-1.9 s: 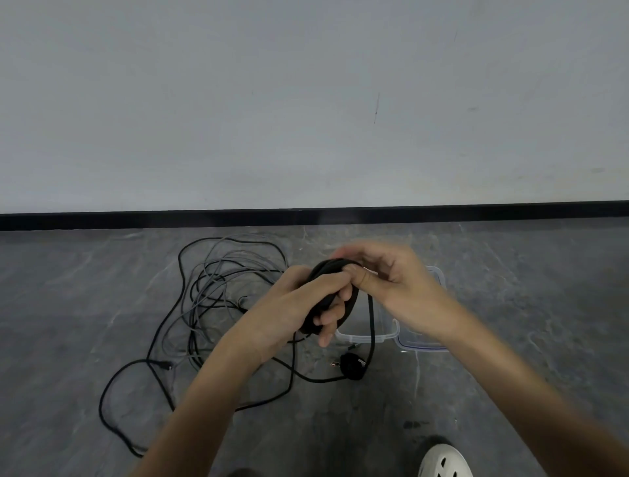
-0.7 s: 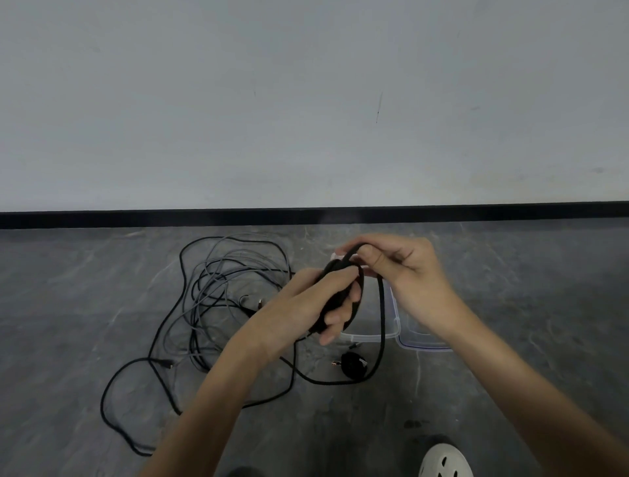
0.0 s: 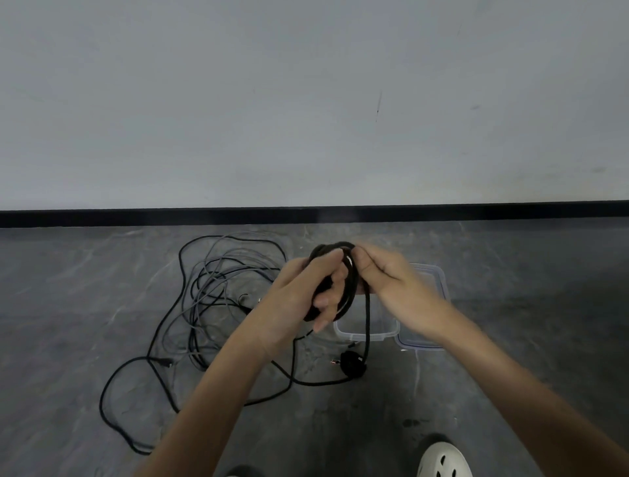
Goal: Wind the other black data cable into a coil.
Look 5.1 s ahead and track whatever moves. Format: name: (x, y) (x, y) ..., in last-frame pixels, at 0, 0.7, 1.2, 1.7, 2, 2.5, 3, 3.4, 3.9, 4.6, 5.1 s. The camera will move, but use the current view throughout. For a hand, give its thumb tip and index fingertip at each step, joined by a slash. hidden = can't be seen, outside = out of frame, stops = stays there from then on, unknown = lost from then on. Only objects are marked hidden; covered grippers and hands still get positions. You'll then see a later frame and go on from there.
black data cable: (330, 281) (308, 256) (285, 252) (296, 252) (295, 250) (323, 291) (345, 309) (344, 300) (336, 286) (308, 256) (287, 249)
left hand: (340, 251)/(339, 285) (295, 221)/(310, 247) (286, 212)/(298, 249) (326, 239)/(312, 273) (325, 242)/(305, 270) (331, 245)/(323, 309) (371, 279)/(369, 314) (358, 268)/(350, 312) (330, 245)/(329, 285) (295, 217)/(311, 250) (281, 215)/(301, 243)
right hand: (353, 250)/(333, 269) (324, 297)/(312, 279) (301, 330)/(292, 319) (307, 312)/(314, 337) (304, 315)/(298, 337) (329, 291)/(326, 294) (364, 264)/(363, 262) (370, 252)/(353, 250) (352, 256)/(331, 259) (324, 303)/(309, 268) (314, 304)/(293, 278)

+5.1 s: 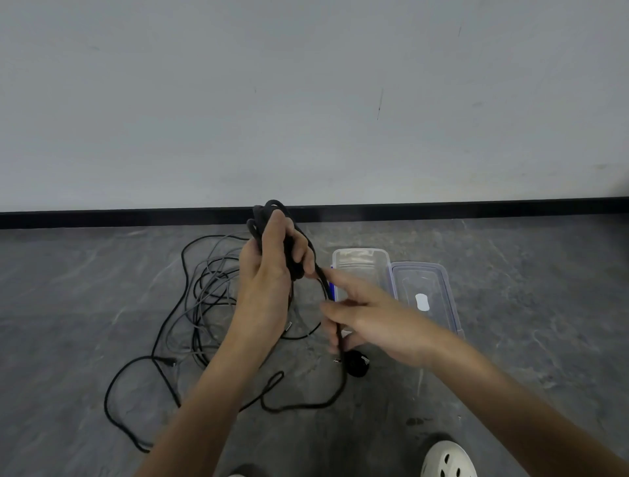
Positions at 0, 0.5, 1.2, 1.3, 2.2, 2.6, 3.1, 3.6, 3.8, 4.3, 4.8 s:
black data cable: (289, 248) (269, 246) (344, 302) (342, 316) (343, 295) (336, 280) (324, 265) (293, 251) (279, 251) (266, 245) (251, 241)
left hand: (283, 213)/(302, 241) (269, 210)/(295, 246) (346, 250)/(347, 326) (363, 261)/(351, 332) (355, 255)/(362, 303) (343, 252)/(347, 283) (320, 229)/(331, 255) (275, 210)/(295, 227) (266, 209)/(286, 225) (244, 204)/(265, 221) (232, 200)/(253, 217)
right hand: (316, 303)/(295, 276) (318, 312)/(299, 315) (337, 309)/(364, 294) (342, 314)/(361, 294) (376, 255)/(361, 253) (365, 255)/(344, 251) (337, 295)/(325, 271) (323, 316)/(314, 296) (320, 306)/(306, 297) (312, 310)/(294, 301) (319, 300)/(311, 311)

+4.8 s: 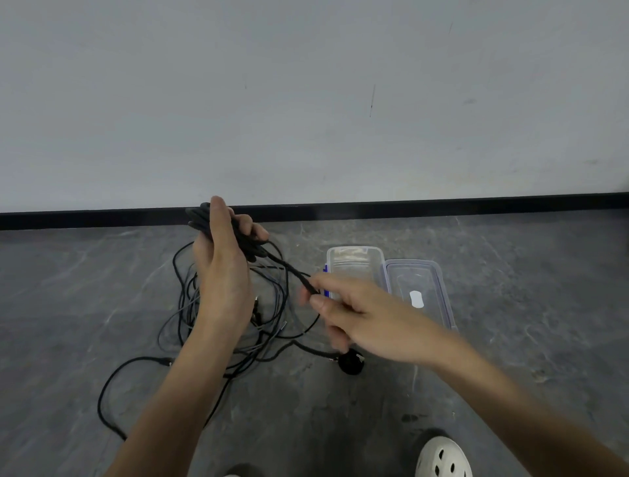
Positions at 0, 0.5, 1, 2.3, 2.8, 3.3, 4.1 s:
black data cable: (240, 240) (291, 255) (320, 302) (324, 285) (303, 262) (287, 251) (268, 246)
left hand: (220, 198)/(241, 216) (312, 236)/(315, 279) (350, 258)/(355, 298) (325, 232)/(330, 288) (297, 228)/(289, 256) (275, 213)/(280, 235) (248, 206)/(269, 223)
right hand: (310, 298)/(301, 310) (314, 292)/(303, 303) (331, 265)/(345, 275) (351, 252)/(342, 259) (336, 255)/(314, 270) (313, 307)/(301, 305) (293, 313)/(286, 324)

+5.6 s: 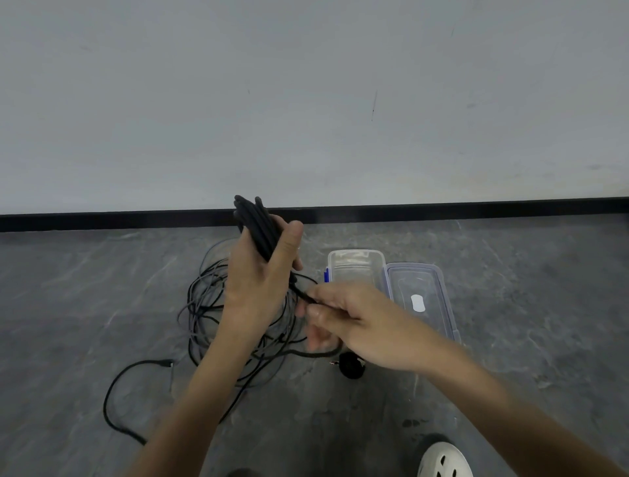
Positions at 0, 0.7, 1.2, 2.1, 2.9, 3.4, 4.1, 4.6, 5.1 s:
black data cable: (263, 234) (307, 305) (318, 300) (326, 307) (334, 297) (320, 302) (317, 293) (300, 274) (282, 252)
left hand: (299, 221)/(294, 237) (321, 243)/(320, 315) (353, 293)/(335, 319) (351, 295)/(338, 323) (351, 327)/(342, 326) (343, 293)/(308, 327) (326, 287)/(301, 322) (310, 248)/(307, 278) (265, 202)/(287, 230)
right hand: (308, 306)/(303, 324) (321, 288)/(316, 288) (334, 270)/(334, 266) (353, 270)/(340, 263) (391, 240)/(368, 227) (345, 264)/(326, 263) (330, 288)/(317, 292) (353, 257)/(342, 277) (313, 276)/(311, 309)

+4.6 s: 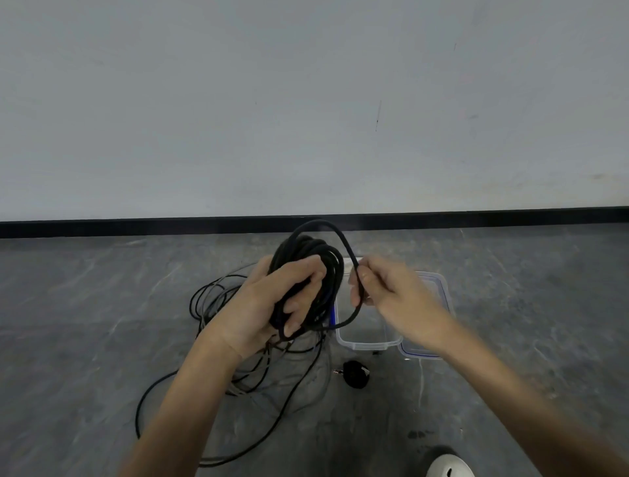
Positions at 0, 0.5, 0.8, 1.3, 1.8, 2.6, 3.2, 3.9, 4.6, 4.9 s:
black data cable: (309, 283) (291, 262) (271, 255) (246, 243) (228, 238) (286, 258) (332, 310) (323, 304) (309, 287) (312, 288)
left hand: (320, 258)/(316, 288) (276, 213)/(297, 240) (262, 216)/(274, 229) (260, 211)/(275, 230) (251, 205)/(266, 229) (325, 257)/(312, 279) (371, 325)/(350, 342) (359, 295)/(314, 336) (317, 251)/(312, 285) (321, 249)/(318, 284)
right hand: (360, 267)/(349, 286) (320, 285)/(319, 318) (301, 328)/(290, 323) (293, 334)/(281, 334) (305, 337)/(292, 341) (320, 301)/(308, 321) (330, 290)/(357, 274) (350, 259)/(351, 258) (322, 364)/(296, 304) (309, 318)/(296, 316)

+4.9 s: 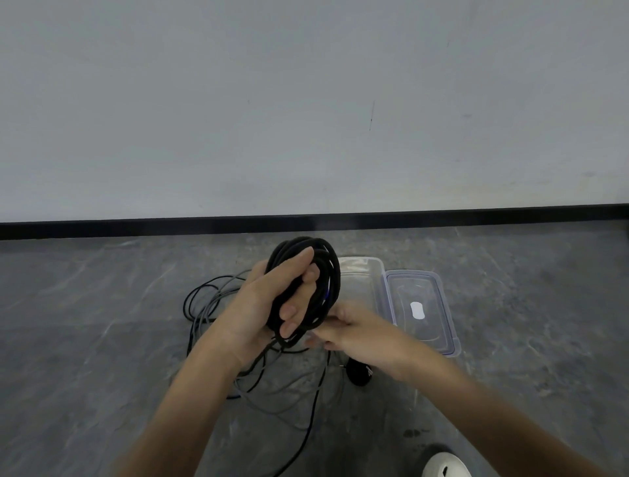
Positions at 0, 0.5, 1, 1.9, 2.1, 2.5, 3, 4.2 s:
black data cable: (305, 289) (297, 284) (301, 291) (284, 279) (274, 272) (276, 273) (269, 260) (208, 232)
left hand: (313, 249)/(310, 285) (296, 240)/(299, 278) (294, 243)/(299, 282) (273, 234)/(274, 266) (254, 224)/(262, 256) (259, 227)/(267, 259) (247, 219)/(262, 240) (245, 208)/(238, 235)
right hand: (302, 319)/(290, 317) (278, 356)/(274, 329) (299, 340)/(289, 319) (310, 286)/(295, 261) (313, 286)/(295, 274) (334, 251)/(331, 270) (283, 304)/(271, 298) (296, 317)/(267, 314)

